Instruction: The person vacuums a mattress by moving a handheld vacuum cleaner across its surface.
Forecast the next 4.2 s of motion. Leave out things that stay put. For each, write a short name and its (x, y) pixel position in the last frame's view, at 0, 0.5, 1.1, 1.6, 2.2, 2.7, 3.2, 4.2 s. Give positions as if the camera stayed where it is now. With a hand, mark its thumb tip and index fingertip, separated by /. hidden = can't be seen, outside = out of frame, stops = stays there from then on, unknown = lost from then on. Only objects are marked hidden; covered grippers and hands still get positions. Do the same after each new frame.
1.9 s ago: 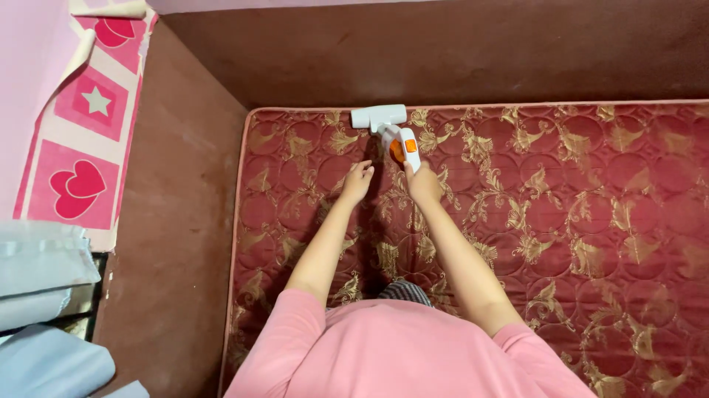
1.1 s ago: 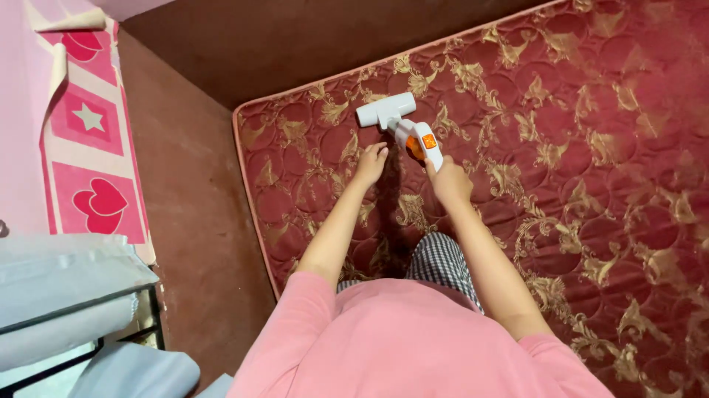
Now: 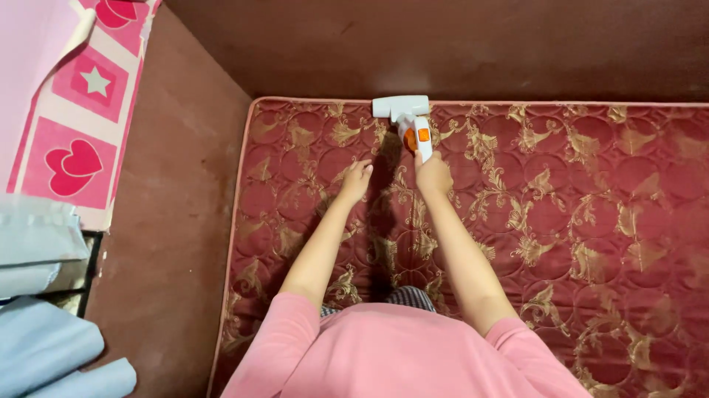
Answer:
white and orange handheld vacuum cleaner: (412, 126) (418, 127) (420, 134) (421, 148) (442, 117) (453, 144) (457, 151) (470, 146)
left hand: (370, 166)/(370, 160) (375, 178)/(373, 171) (385, 152)/(385, 145) (412, 167)/(415, 154) (427, 149)/(435, 121) (447, 165)/(441, 151) (450, 170)/(446, 157) (465, 168)/(458, 153)
right hand: (417, 152)/(432, 160) (424, 154)/(430, 155) (434, 163)/(441, 167) (428, 179)/(439, 179) (444, 146)/(453, 149) (465, 173)/(470, 180) (468, 180)/(472, 186) (482, 179)/(484, 188)

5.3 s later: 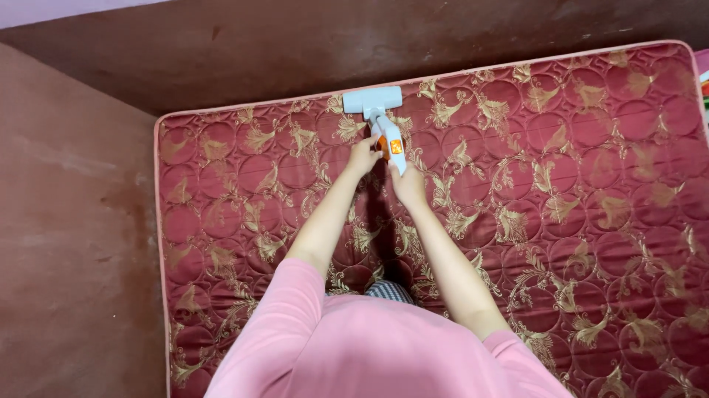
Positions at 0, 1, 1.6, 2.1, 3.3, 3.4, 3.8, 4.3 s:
white and orange handheld vacuum cleaner: (383, 127) (397, 151) (393, 150) (390, 147) (399, 141) (403, 142) (406, 126) (403, 122)
left hand: (383, 153)/(377, 133) (393, 181)/(391, 160) (385, 190)/(390, 167) (388, 174)/(388, 155) (390, 161)/(389, 150) (394, 161)/(395, 150) (398, 154)/(398, 137) (388, 175)/(391, 149)
right hand: (392, 163)/(398, 169) (409, 202)/(416, 190) (403, 206)/(409, 196) (397, 203)/(404, 191) (405, 200)/(413, 189) (408, 201)/(416, 189) (416, 172)/(423, 160) (418, 166)/(424, 155)

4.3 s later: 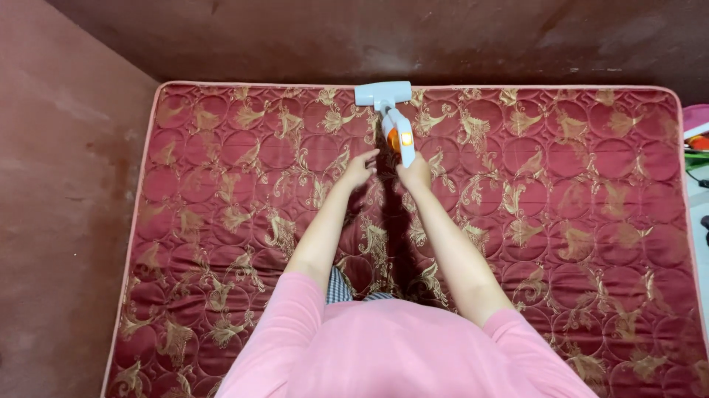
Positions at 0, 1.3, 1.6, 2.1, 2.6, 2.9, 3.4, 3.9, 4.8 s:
white and orange handheld vacuum cleaner: (393, 122) (420, 111) (419, 109) (428, 131) (443, 144) (447, 121) (463, 120) (476, 151) (479, 114)
left hand: (374, 171)/(381, 147) (401, 162)/(406, 139) (395, 157)/(402, 135) (421, 157)/(428, 135) (437, 166)/(441, 145) (441, 146)/(442, 124) (452, 143)/(455, 125) (466, 171)/(463, 161) (473, 137)/(473, 120)
right hand: (402, 166)/(410, 157) (420, 161)/(428, 155) (420, 158)/(428, 151) (427, 177)/(438, 172) (446, 189)/(455, 180) (449, 169)/(458, 161) (464, 173)/(474, 163) (478, 200)/(485, 191) (481, 165)/(492, 158)

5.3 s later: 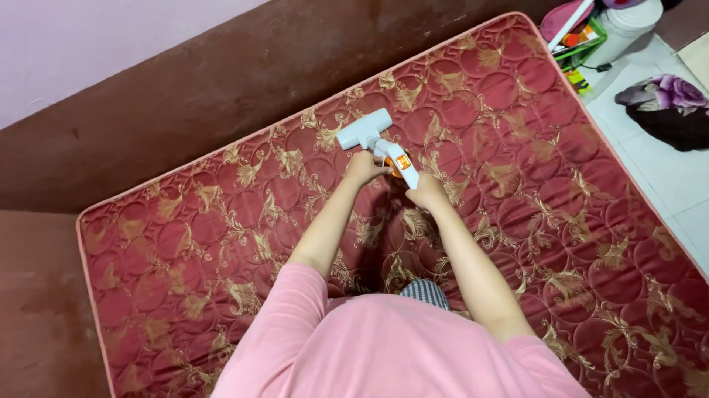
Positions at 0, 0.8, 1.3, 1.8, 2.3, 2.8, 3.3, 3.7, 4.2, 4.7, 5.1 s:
white and orange handheld vacuum cleaner: (387, 150) (387, 121) (387, 114) (396, 145) (399, 154) (424, 148) (431, 127) (425, 101) (409, 110) (401, 138) (401, 151)
left hand: (388, 173)/(384, 163) (385, 156)/(384, 134) (376, 176)/(369, 156) (396, 166)/(392, 146) (405, 176)/(397, 148) (428, 171)/(420, 154) (436, 158)/(429, 140) (425, 165)/(416, 143) (411, 161)/(401, 141) (406, 163)/(399, 142) (409, 170)/(403, 158)
right hand: (411, 194)/(413, 182) (410, 162)/(415, 151) (407, 155)/(412, 144) (421, 192)/(426, 178) (420, 210)/(426, 194) (453, 197)/(456, 184) (468, 171)/(469, 160) (454, 141)/(456, 130) (438, 152)/(441, 139) (433, 184)/(434, 171) (431, 200)/(432, 190)

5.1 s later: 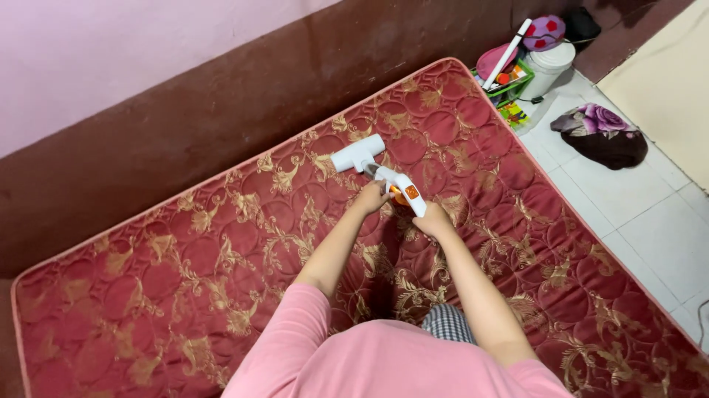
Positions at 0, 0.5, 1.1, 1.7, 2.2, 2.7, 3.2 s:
white and orange handheld vacuum cleaner: (385, 177) (390, 162) (411, 162) (430, 171) (429, 133) (438, 116) (438, 143)
left hand: (395, 195)/(387, 184) (399, 183)/(390, 169) (418, 187)/(411, 169) (433, 194)/(424, 175) (421, 181)/(415, 164) (422, 186)/(411, 169) (435, 181)/(424, 166)
right hand: (417, 221)/(418, 212) (416, 202)/(418, 191) (441, 198)/(442, 188) (459, 203)/(463, 201) (446, 161)/(451, 158) (452, 140)/(458, 139) (456, 170)/(461, 169)

